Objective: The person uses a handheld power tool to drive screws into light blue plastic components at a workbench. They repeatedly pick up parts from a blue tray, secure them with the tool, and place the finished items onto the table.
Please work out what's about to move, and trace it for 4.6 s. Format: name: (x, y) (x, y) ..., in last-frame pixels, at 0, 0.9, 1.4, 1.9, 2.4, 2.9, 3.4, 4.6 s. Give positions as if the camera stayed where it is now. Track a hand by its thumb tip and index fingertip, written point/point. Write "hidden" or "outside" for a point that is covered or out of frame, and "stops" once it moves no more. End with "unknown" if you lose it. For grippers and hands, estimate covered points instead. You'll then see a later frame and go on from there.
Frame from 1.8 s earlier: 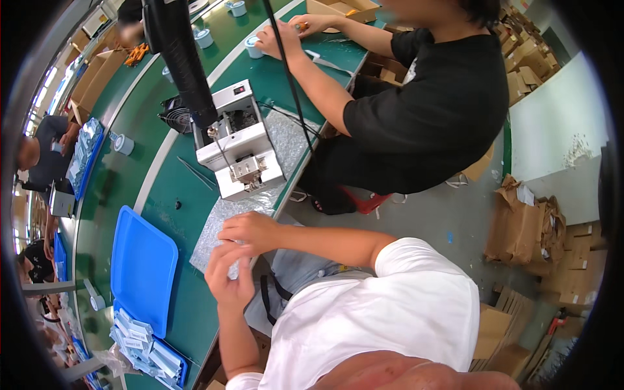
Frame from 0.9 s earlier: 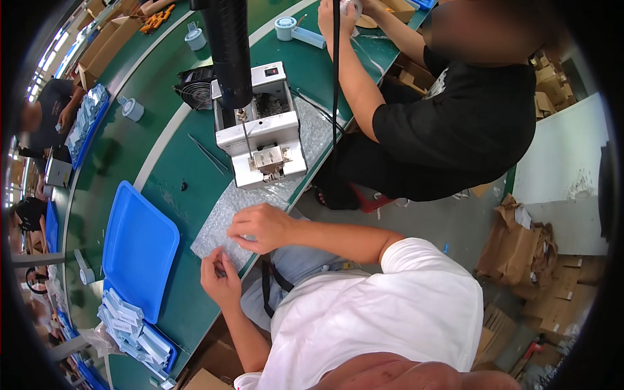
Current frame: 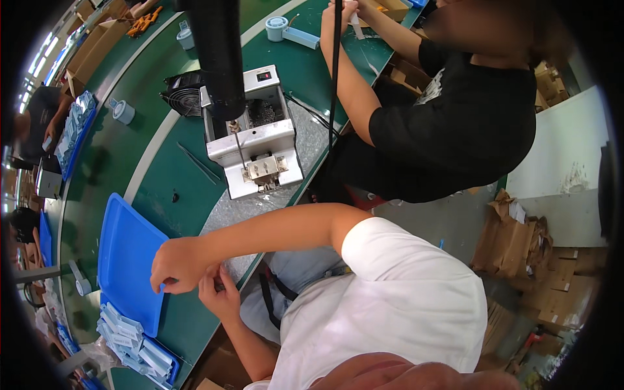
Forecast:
light blue plastic housing with round base: (80, 280) (80, 280) (79, 272) (71, 253) (208, 215) (216, 224) (218, 230) (211, 238)
left hand: (220, 268)/(218, 266) (105, 251)/(105, 248) (87, 276)/(77, 281) (71, 266)/(72, 262) (207, 238)/(197, 233) (202, 239)/(205, 228) (207, 245)/(209, 231) (200, 245)/(201, 229)
right hand: (170, 290)/(165, 292) (197, 282)/(192, 283) (203, 286)/(195, 287) (186, 287)/(178, 286) (214, 231)/(205, 215) (228, 243)/(219, 227) (230, 247)/(220, 233) (229, 250)/(215, 233)

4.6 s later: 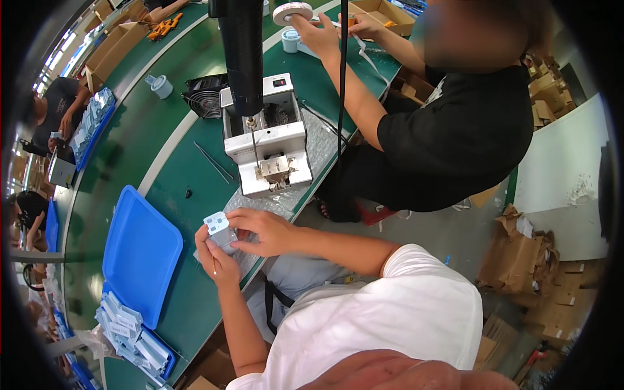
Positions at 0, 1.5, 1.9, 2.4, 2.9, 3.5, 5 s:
black electric screwdriver: (242, 51) (242, 51) (242, 51) (248, 61) (209, 142) (305, 103) (270, 137)
light blue plastic housing with round base: (220, 233) (226, 226) (226, 215) (233, 209) (226, 217) (211, 226) (212, 233)
left hand: (208, 240)/(210, 225) (210, 242)/(202, 231) (215, 229)/(214, 217) (223, 226)/(222, 216) (228, 227)/(225, 217) (229, 229)/(230, 218) (232, 230)/(234, 219)
right hand: (237, 246)/(225, 229) (236, 245)/(228, 225) (278, 142)/(314, 81) outside (203, 32)/(208, 30) outside/(286, 13) (368, 55)/(260, 69)

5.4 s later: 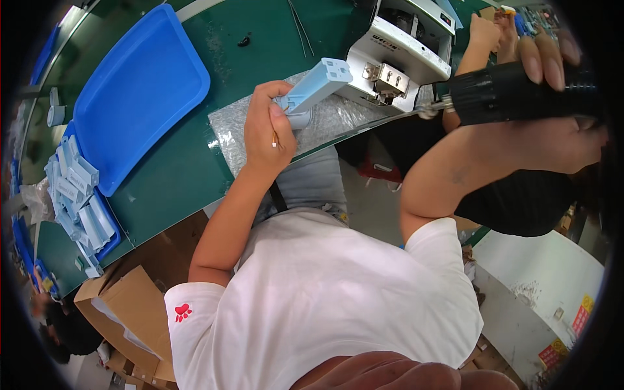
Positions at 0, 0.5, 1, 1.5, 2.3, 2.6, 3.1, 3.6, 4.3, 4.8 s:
black electric screwdriver: (522, 91) (511, 81) (474, 63) (466, 81) (510, 58) (504, 112) (479, 70) (473, 88) outside (514, 4)
light blue plastic housing with round base: (310, 91) (321, 98) (334, 99) (338, 104) (321, 100) (334, 102) (343, 104) (346, 107) hidden hidden
left hand: (282, 105)/(291, 93) (287, 109)/(295, 97) (289, 106)/(298, 95) (290, 108)/(299, 98) (287, 107)/(296, 96) (294, 108)/(301, 97) (292, 109)/(303, 97) (292, 111)/(303, 99) outside outside

